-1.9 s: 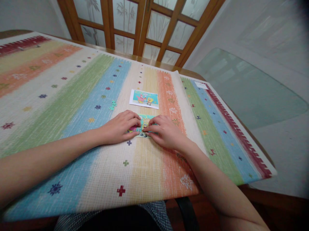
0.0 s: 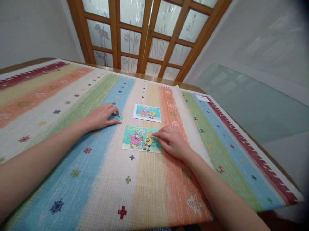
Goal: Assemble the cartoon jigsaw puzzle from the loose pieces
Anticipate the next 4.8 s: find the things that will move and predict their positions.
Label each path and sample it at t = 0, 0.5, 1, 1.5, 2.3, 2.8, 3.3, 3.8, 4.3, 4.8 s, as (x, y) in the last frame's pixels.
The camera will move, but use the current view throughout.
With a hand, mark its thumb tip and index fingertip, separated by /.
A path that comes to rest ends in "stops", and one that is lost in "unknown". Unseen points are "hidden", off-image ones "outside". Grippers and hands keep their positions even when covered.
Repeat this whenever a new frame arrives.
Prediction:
small turquoise puzzle piece: (120, 117) (120, 117) (125, 117) (126, 117) (127, 117) (127, 115) (148, 133) (154, 133) (151, 134) (150, 134)
left hand: (122, 123)/(118, 116) (124, 116)/(125, 114) (126, 118)/(124, 115) (126, 118)/(124, 116) (127, 117)/(126, 116) (128, 116)/(126, 115) (147, 134)/(144, 135) (144, 150)/(151, 142) stops
right hand: (158, 138)/(152, 136) (157, 138)/(151, 136) (156, 138)/(151, 136) (157, 135)/(152, 134) (157, 134)/(152, 133) (157, 134)/(152, 132) (148, 131)/(149, 135) (153, 131)/(156, 134) stops

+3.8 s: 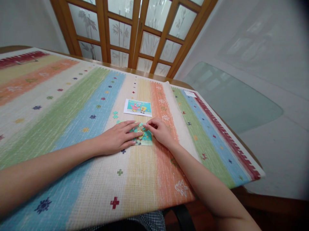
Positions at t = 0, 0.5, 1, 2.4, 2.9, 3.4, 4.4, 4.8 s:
small turquoise puzzle piece: (115, 117) (115, 117) (115, 117) (115, 117) (115, 117) (115, 117) (119, 114) (131, 122)
left hand: (135, 143)/(142, 135) (135, 143)/(142, 134) (135, 143)/(143, 133) (137, 142)/(143, 132) (137, 142)/(143, 133) (116, 118)/(117, 114) (120, 114)/(119, 115) (131, 123)/(131, 124)

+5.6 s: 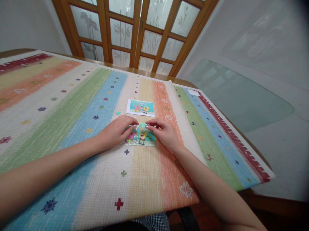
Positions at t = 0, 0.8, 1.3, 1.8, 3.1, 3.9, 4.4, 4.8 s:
small turquoise puzzle piece: (144, 125) (148, 128) (149, 130) (149, 130) hidden hidden hidden hidden
left hand: (136, 127)/(138, 127) (136, 141)/(143, 135) stops
right hand: (146, 127)/(145, 124) (152, 127)/(151, 128) (152, 131)/(151, 133) (152, 130)/(151, 132) (149, 135)/(140, 129) (149, 135)/(140, 130) (148, 138)/(140, 130) (147, 139)/(140, 130)

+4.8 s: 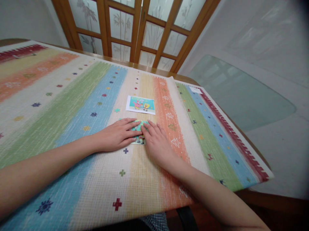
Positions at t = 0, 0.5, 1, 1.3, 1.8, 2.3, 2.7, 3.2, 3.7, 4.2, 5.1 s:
small turquoise puzzle piece: (117, 110) (117, 110) (117, 110) (117, 110) (118, 110) (117, 109) (115, 110) (137, 125) (141, 123) (151, 127) (152, 126)
left hand: (135, 140)/(142, 133) (136, 140)/(142, 130) (133, 130)/(136, 122) (117, 113)/(114, 107) (118, 111)/(115, 108) (116, 108)/(115, 108) (115, 106)/(113, 108) (136, 122)/(134, 126) (137, 126)/(136, 125) (138, 140)/(144, 133) (138, 140)/(144, 134)
right hand: (147, 137)/(140, 128) (152, 132)/(143, 128) (151, 132)/(143, 128) (154, 127)/(147, 124) (155, 126)/(147, 124) (154, 126)/(147, 124) (153, 126)/(147, 124) (138, 131)/(140, 132) (147, 124)/(145, 126) (152, 126)/(153, 128) (153, 129)/(151, 126)

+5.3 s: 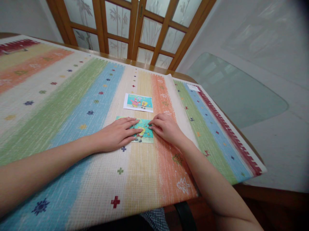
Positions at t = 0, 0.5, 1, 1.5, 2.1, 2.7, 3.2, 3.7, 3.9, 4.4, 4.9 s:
cartoon jigsaw puzzle: (135, 130) (135, 130) (135, 130) (135, 130) (135, 130) (135, 130) (135, 130) (135, 130) (133, 132) (164, 124) (172, 121)
right hand: (150, 127)/(149, 125) (152, 126)/(149, 125) (149, 126)/(148, 125) (152, 127)/(148, 127) (153, 127)/(149, 127) (138, 136)/(137, 119) (135, 137)/(135, 121) (125, 137)/(124, 124) (112, 140)/(119, 122) (151, 130)/(152, 118) (145, 119)/(145, 108)

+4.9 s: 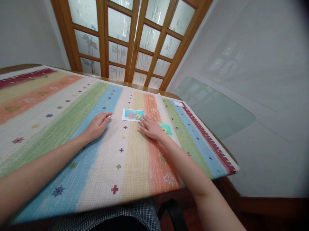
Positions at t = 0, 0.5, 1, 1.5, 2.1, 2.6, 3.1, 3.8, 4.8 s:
cartoon jigsaw puzzle: (161, 130) (161, 130) (161, 130) (161, 130) (161, 130) (161, 130) (161, 130) (159, 129) (128, 136)
cartoon reference picture card: (134, 115) (150, 113) (154, 113) stops
left hand: (110, 118)/(113, 115) (112, 119)/(115, 117) (121, 142)/(124, 128) unknown
right hand: (139, 128)/(140, 119) (151, 118)/(150, 116) (127, 143)/(128, 129) unknown

